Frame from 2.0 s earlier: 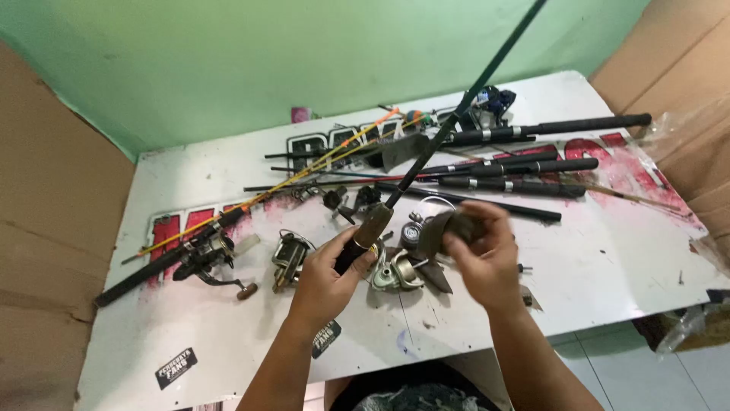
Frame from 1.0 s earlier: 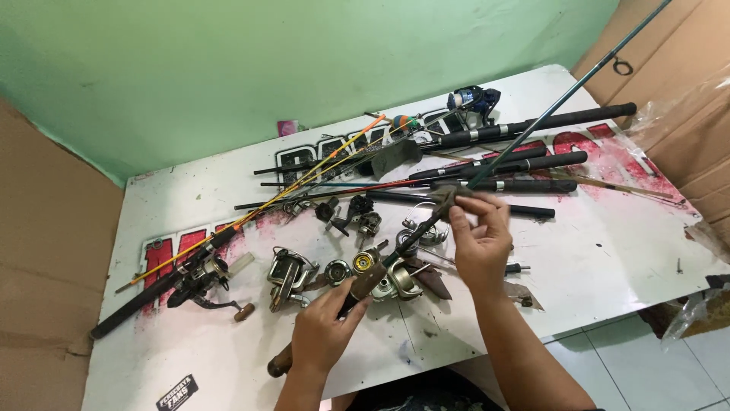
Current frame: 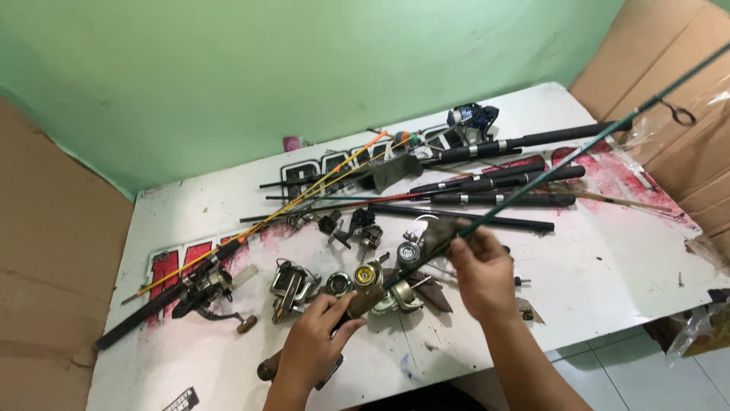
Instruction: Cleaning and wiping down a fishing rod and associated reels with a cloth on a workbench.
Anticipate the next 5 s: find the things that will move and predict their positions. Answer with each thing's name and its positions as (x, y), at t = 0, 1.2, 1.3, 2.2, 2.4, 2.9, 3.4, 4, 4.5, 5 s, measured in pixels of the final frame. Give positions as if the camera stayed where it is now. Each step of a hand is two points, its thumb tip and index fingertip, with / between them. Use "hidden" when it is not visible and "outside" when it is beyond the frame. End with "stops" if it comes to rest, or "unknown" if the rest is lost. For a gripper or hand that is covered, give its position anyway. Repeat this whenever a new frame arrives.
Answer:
teal fishing rod with brown handle: (470, 229) (457, 235) (457, 236) (450, 222) (449, 227) (448, 224) (439, 235) (453, 211) (498, 197) (514, 191)
olive-brown cloth: (439, 236) (432, 239) (429, 241) (427, 232) (421, 243) (425, 236) (460, 221) (437, 220) (469, 217) (479, 211)
left hand: (363, 323)/(356, 294) (362, 313)/(349, 295) (367, 309)/(356, 287) (356, 304)/(346, 286) (365, 297)/(354, 280) (358, 298)/(347, 281) (348, 304)/(335, 286) (373, 294)/(365, 267) (356, 300)/(346, 279) (336, 312)/(327, 290)
right hand: (457, 247)/(455, 225) (443, 248)/(441, 234) (443, 246)/(439, 236) (437, 239)/(429, 230) (411, 260)/(399, 256) (436, 240)/(420, 235) (461, 230)/(451, 219) (435, 243)/(443, 231) (465, 230)/(469, 221) (476, 219)/(482, 212)

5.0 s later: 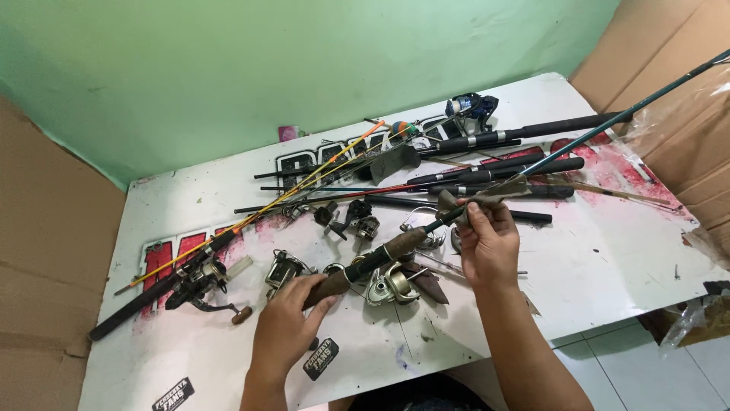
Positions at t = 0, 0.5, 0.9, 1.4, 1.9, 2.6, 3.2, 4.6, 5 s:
teal fishing rod with brown handle: (516, 178) (495, 154) (484, 133) (502, 157) (517, 166) (511, 187) (495, 199) (492, 200) (467, 189)
olive-brown cloth: (479, 199) (448, 218) (430, 233) (435, 231) (459, 227) (464, 229) (468, 235) (467, 232) (480, 218)
left hand: (332, 299)/(323, 278) (361, 295)/(353, 275) (379, 303)/(370, 279) (374, 300)/(363, 277) (375, 305)/(361, 279) (371, 298)/(354, 276) (369, 314)/(348, 289) (366, 307)/(355, 291) (364, 297)/(346, 282)
right hand: (476, 207)/(482, 200) (443, 228)/(442, 213) (417, 250)/(418, 230) (428, 244)/(428, 224) (447, 225)/(442, 212) (459, 228)/(456, 217) (449, 237)/(447, 225) (453, 237)/(453, 219) (473, 225)/(488, 214)

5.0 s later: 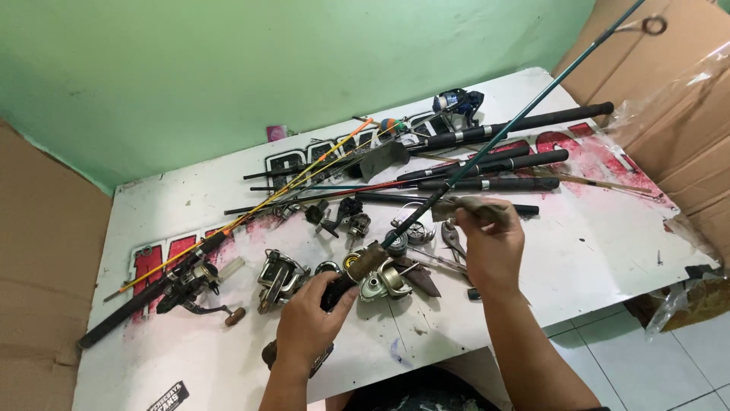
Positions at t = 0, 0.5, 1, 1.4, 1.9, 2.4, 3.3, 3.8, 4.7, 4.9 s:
teal fishing rod with brown handle: (454, 182) (448, 185) (454, 186) (457, 187) (448, 201) (447, 206) (445, 204) (444, 204) (446, 206) (446, 197)
olive-brown cloth: (468, 209) (409, 220) (417, 218) (438, 196) (420, 218) (438, 202) (450, 193) (452, 195) (445, 207) (429, 208)
left hand: (356, 291)/(337, 278) (354, 293)/(334, 278) (359, 300)/(344, 282) (355, 307)/(342, 287) (352, 302)/(341, 279) (351, 305)/(339, 281) (355, 306)/(343, 282) (352, 305)/(341, 281) (361, 297)/(349, 275) (361, 295)/(350, 271)
right hand: (461, 216)/(475, 205) (408, 231)/(406, 225) (435, 229)/(440, 214) (461, 198)/(453, 186) (442, 220)/(437, 208) (458, 205)/(452, 196) (465, 197)/(458, 186) (455, 203)/(454, 190) (447, 223)/(454, 215) (437, 226)/(444, 214)

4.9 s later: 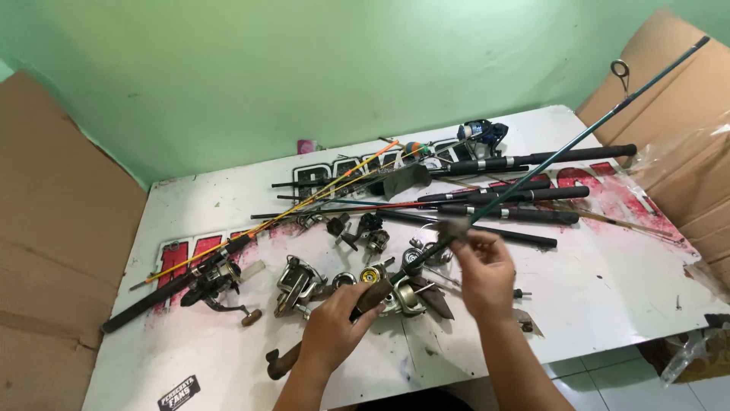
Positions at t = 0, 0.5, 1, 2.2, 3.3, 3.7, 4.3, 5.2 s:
teal fishing rod with brown handle: (470, 221) (466, 223) (470, 225) (475, 238) (470, 242) (472, 235) (466, 239) (451, 248)
olive-brown cloth: (452, 231) (460, 224) (467, 219) (445, 246) (470, 232) (455, 241) (461, 236) (492, 228)
left hand: (380, 310)/(371, 286) (380, 312)/(369, 288) (380, 314)/(372, 284) (386, 306)/(368, 290) (385, 308)/(369, 298) (384, 305)/(368, 288) (372, 303)/(356, 289) (350, 302)/(338, 283)
right hand: (459, 249)/(466, 238) (468, 240)/(476, 226) (482, 232)/(489, 223) (452, 260)/(452, 239) (482, 238)/(482, 228) (461, 250)/(457, 236) (469, 244)/(469, 228) (503, 232)/(501, 223)

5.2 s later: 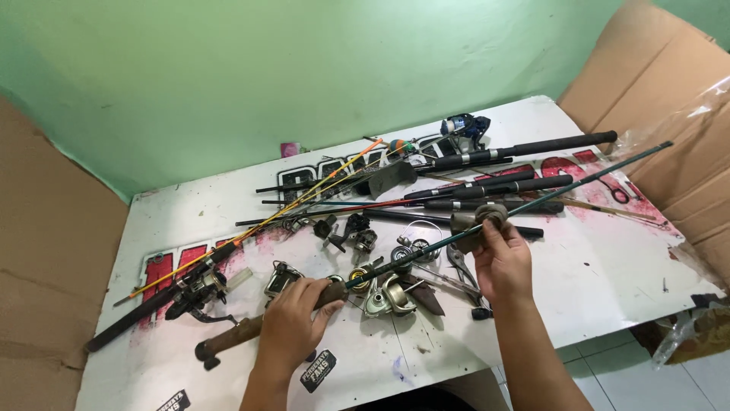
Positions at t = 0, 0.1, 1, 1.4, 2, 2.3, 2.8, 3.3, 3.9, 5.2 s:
teal fishing rod with brown handle: (439, 244) (443, 244) (472, 217) (472, 211) (497, 209) (498, 203) (486, 206) (479, 214) (500, 218) (471, 225)
olive-brown cloth: (479, 221) (491, 216) (421, 246) (410, 256) (421, 258) (422, 250) (416, 254) (425, 246) (426, 257) (412, 261)
left hand: (339, 303)/(327, 285) (345, 306)/(330, 289) (367, 303)/(353, 282) (371, 302)/(363, 287) (363, 310)/(354, 304) (378, 309)/(361, 287) (376, 302)/(367, 286) (379, 304)/(362, 285) (368, 301)/(359, 291) (377, 311)/(364, 289)
right hand: (490, 225)/(488, 216) (507, 216)/(506, 207) (432, 248)/(426, 236) (416, 264)/(413, 256) (432, 260)/(425, 247) (430, 258)/(427, 249) (418, 263)/(415, 250) (435, 252)/(431, 239) (431, 265)/(429, 256) (418, 270)/(412, 261)

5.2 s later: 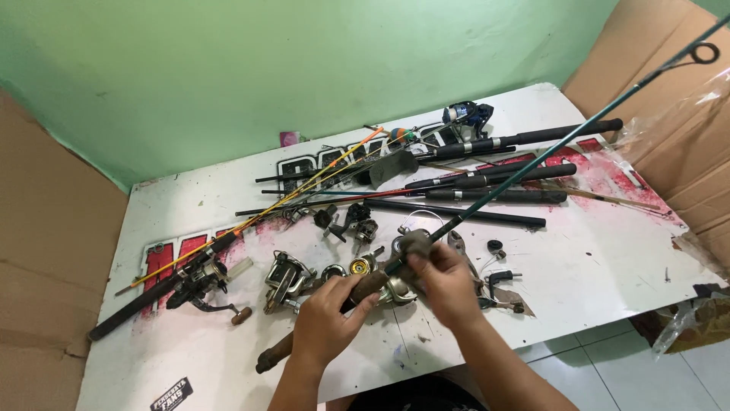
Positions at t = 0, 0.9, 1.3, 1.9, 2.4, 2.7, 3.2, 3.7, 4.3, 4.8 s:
teal fishing rod with brown handle: (470, 211) (459, 221) (456, 227) (464, 231) (457, 223) (458, 229) (450, 230) (450, 236) (447, 225) (461, 235)
olive-brown cloth: (411, 248) (443, 229) (422, 247) (397, 271) (447, 229) (419, 253) (483, 210) (402, 271) (412, 260) (409, 276)
left hand: (376, 298)/(362, 276) (361, 304)/(348, 285) (362, 306)/(342, 289) (373, 303)/(357, 281) (362, 303)/(349, 281) (372, 303)/(349, 273) (355, 302)/(339, 288) (361, 300)/(341, 289) (361, 297)/(342, 289) (371, 300)/(351, 291)
right hand: (416, 257)/(410, 248) (448, 233)/(444, 219) (430, 252)/(426, 242) (396, 277)/(394, 265) (452, 231)/(447, 220) (426, 256)/(418, 243) (493, 211)/(495, 202) (404, 279)/(398, 259) (441, 246)/(436, 239) (427, 254)/(420, 249)

